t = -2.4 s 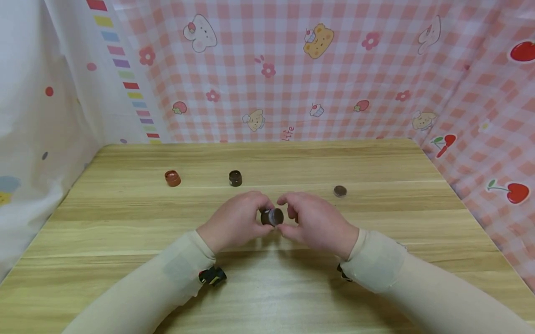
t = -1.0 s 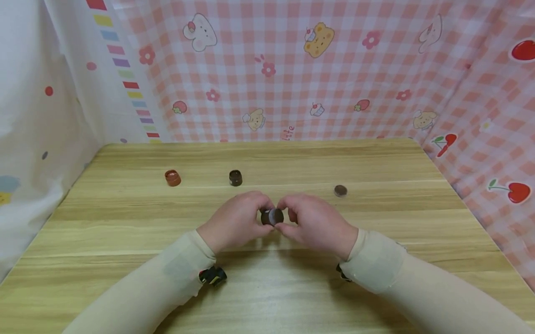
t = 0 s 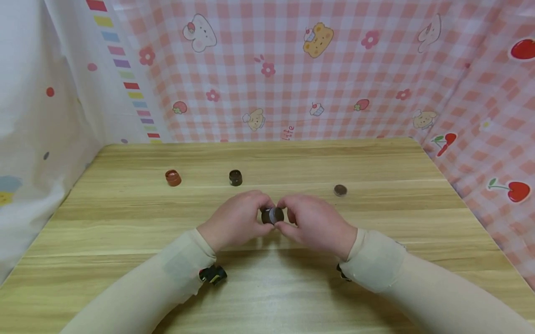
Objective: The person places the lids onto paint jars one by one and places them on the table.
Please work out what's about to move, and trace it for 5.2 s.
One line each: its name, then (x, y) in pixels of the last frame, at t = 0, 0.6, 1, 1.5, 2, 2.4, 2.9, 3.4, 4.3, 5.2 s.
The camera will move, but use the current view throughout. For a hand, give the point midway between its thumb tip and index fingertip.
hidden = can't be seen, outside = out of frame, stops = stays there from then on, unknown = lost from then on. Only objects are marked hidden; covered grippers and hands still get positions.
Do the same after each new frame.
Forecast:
dark brown paint jar: (267, 216) (268, 215) (268, 215) (265, 215) (241, 202) (222, 196) (210, 198) (208, 202) (209, 203) (210, 206)
dark brown jar lid: (278, 215) (278, 214) (278, 214) (273, 213) (249, 200) (225, 194) (209, 194) (207, 198) stops
left hand: (271, 219) (272, 218) (272, 218) (271, 216) (251, 205) (230, 198) (218, 198) (216, 204) (219, 203) (209, 171)
right hand: (275, 218) (276, 219) (276, 220) (272, 215) (291, 198) (307, 189) (324, 181) (342, 177) (345, 178) (342, 181)

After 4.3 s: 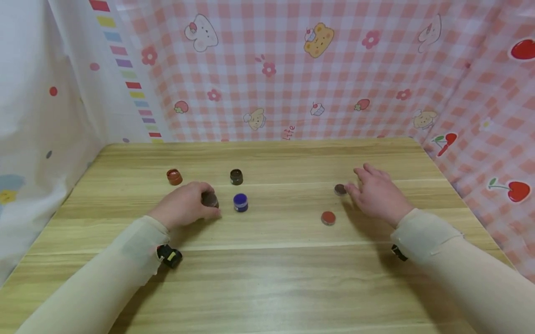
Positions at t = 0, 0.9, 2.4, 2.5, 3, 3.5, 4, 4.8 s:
left hand: (220, 202) (210, 170) (214, 172) (216, 172) (232, 172) (241, 177) (242, 183) (241, 182)
right hand: (346, 177) (342, 180) (334, 190) stops

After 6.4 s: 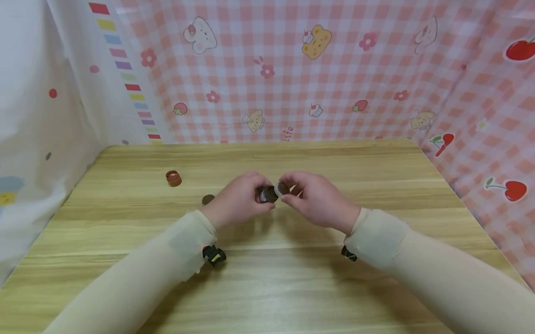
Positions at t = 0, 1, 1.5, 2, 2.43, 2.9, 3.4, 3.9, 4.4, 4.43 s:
brown jar lid: (283, 188) (277, 196) stops

